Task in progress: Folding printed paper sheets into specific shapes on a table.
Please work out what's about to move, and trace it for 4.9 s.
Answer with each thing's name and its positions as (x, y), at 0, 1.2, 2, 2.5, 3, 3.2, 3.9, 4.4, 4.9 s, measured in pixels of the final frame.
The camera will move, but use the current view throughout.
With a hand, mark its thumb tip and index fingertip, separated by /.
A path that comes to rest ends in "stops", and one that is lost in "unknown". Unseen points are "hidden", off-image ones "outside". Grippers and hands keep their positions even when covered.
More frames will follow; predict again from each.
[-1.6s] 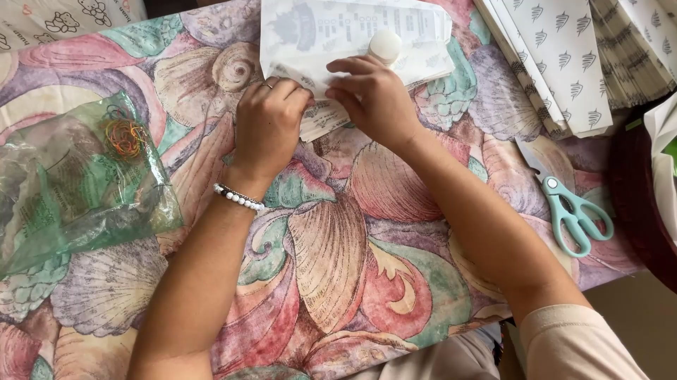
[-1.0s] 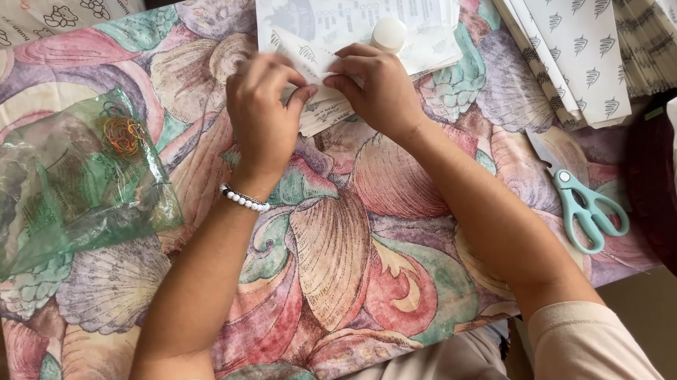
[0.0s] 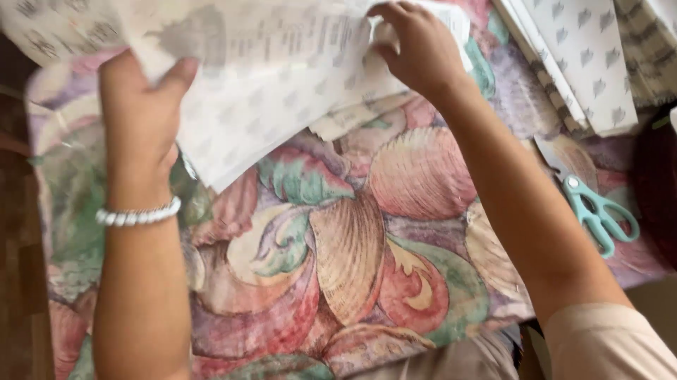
bunch of white printed paper sheets: (270, 74) (388, 117) (400, 118) (411, 126) (410, 140) (407, 149) (406, 150) (408, 123) (397, 134)
left hand: (198, 60)/(181, 30) (311, 103)/(279, 77) (319, 104)/(312, 118) (337, 117)/(337, 90) (349, 115)/(337, 113) (363, 128)/(352, 108) (358, 133)/(343, 114) (353, 104)/(329, 84) (358, 124)/(314, 132)
right hand: (380, 43)/(370, 13) (465, 123)/(524, 53) (476, 125)/(531, 62) (482, 121)/(532, 57) (482, 119)/(543, 56) (478, 120)/(520, 65) (471, 127)/(513, 74) (462, 135)/(507, 74) (464, 157)/(491, 85)

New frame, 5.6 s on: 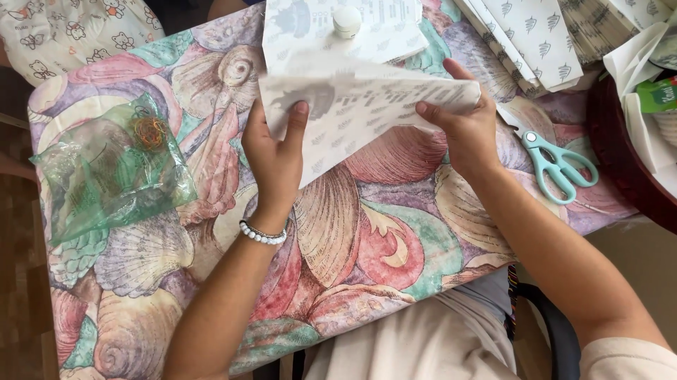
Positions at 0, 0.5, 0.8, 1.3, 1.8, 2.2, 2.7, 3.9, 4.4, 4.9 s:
bunch of white printed paper sheets: (354, 108) (358, 112) (358, 98) (362, 90) (355, 87) (361, 89) (357, 90) (362, 84) (353, 84) (350, 83)
left hand: (304, 105)/(292, 91) (302, 101)/(294, 81) (282, 78)/(283, 70) (288, 87)/(284, 111) (282, 77)/(284, 92) (280, 87)/(276, 73) (274, 84)/(281, 93) (283, 93)/(287, 87) (281, 97)/(282, 89) (282, 95)/(288, 103)
right hand: (417, 112)/(443, 63) (418, 117)/(442, 74) (422, 113)/(444, 68) (426, 108)/(464, 58) (427, 111)/(473, 56) (446, 117)/(475, 57) (436, 111)/(465, 62) (437, 116)/(488, 50) (389, 47)/(392, 35) (391, 50)/(391, 47)

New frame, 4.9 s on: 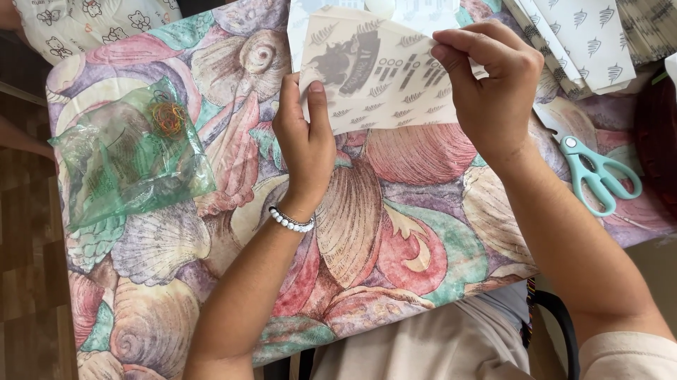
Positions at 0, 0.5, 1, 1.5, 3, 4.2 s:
bunch of white printed paper sheets: (389, 74) (390, 74) (392, 79) (391, 190) (367, 122) (364, 105)
left hand: (315, 85)/(320, 93) (315, 86)/(322, 89) (317, 91)/(325, 83) (322, 137)/(328, 127) (305, 113)/(309, 100) (290, 112)/(295, 117)
right hand: (437, 39)/(437, 36) (437, 36)/(438, 35) (437, 36)/(440, 36) (395, 129)/(388, 122) (426, 102)/(446, 9) (420, 90)/(431, 54)

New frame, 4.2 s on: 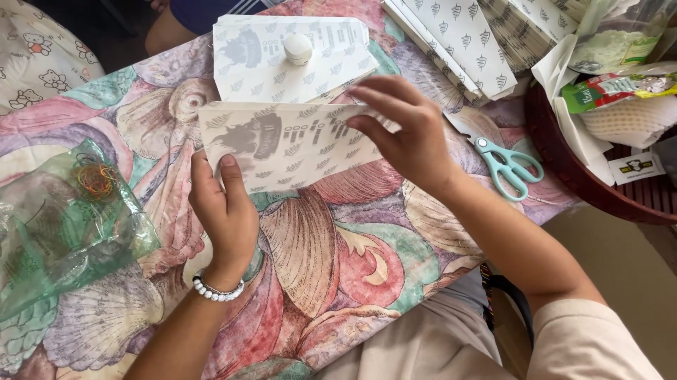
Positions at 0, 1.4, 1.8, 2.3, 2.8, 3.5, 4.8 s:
bunch of white printed paper sheets: (296, 142) (329, 217) (329, 218) (329, 219) (325, 219) (325, 221) (332, 222)
left hand: (225, 160)/(231, 163) (254, 171)/(256, 163) (253, 175)/(258, 172) (254, 172)/(259, 170) (251, 175)/(255, 179) (265, 182)/(265, 182) (280, 197)/(293, 170)
right hand: (344, 122)/(346, 91) (317, 161)/(312, 156) (317, 162)/(312, 160) (317, 163)/(323, 168) (328, 165)/(327, 170) (324, 170)/(303, 172) (327, 167)/(312, 171)

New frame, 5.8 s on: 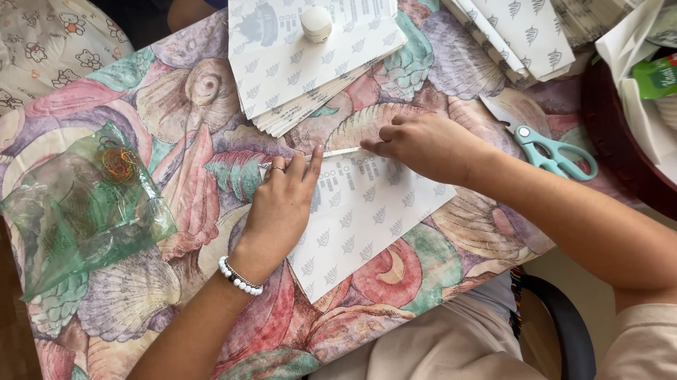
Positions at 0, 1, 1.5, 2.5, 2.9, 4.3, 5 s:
bunch of white printed paper sheets: (349, 209) (349, 209) (353, 209) (352, 207) (352, 205) (347, 207) (390, 195)
left hand: (300, 186)/(319, 149) (300, 185)/(327, 158) (322, 181)/(341, 153) (335, 182)/(360, 144) (330, 191)/(359, 143) (347, 162)/(346, 137) (396, 153)/(388, 138)
right hand: (399, 147)/(377, 150) (396, 155)/(364, 154) (414, 146)/(416, 156) (430, 149)/(433, 153) (420, 140)/(406, 115) (468, 139)/(457, 104) (460, 171)/(488, 112)

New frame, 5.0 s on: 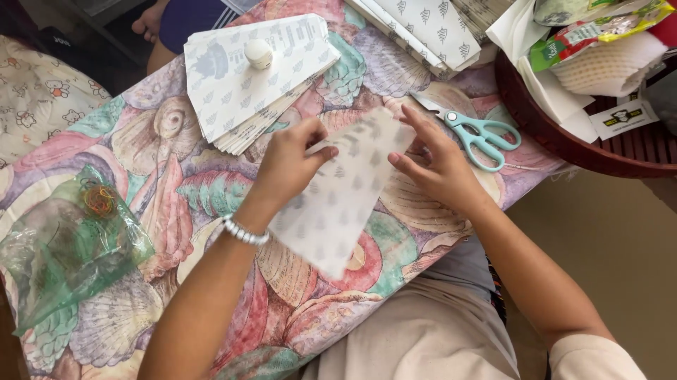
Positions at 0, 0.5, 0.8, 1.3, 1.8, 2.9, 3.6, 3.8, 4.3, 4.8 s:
bunch of white printed paper sheets: (336, 190) (289, 152) (306, 196) (337, 186) (302, 173) (317, 155) (313, 164) (317, 169) (330, 175) (317, 182)
left hand: (336, 152)/(327, 140) (256, 181)/(250, 158) (182, 246)/(192, 168) (253, 204)/(253, 187) (223, 191)/(231, 183) (236, 195)/(231, 177) (236, 197)/(240, 190) (243, 207)/(249, 201) (277, 241)/(279, 237) (273, 240)/(276, 237)
right hand: (391, 158)/(405, 105) (356, 179)/(349, 165) (379, 166)/(340, 142) (334, 145)/(337, 139) (352, 117)/(343, 48) (358, 124)/(361, 57) (316, 247)/(308, 237) (310, 254)/(304, 230) (310, 259)/(305, 228) (289, 235)/(291, 233)

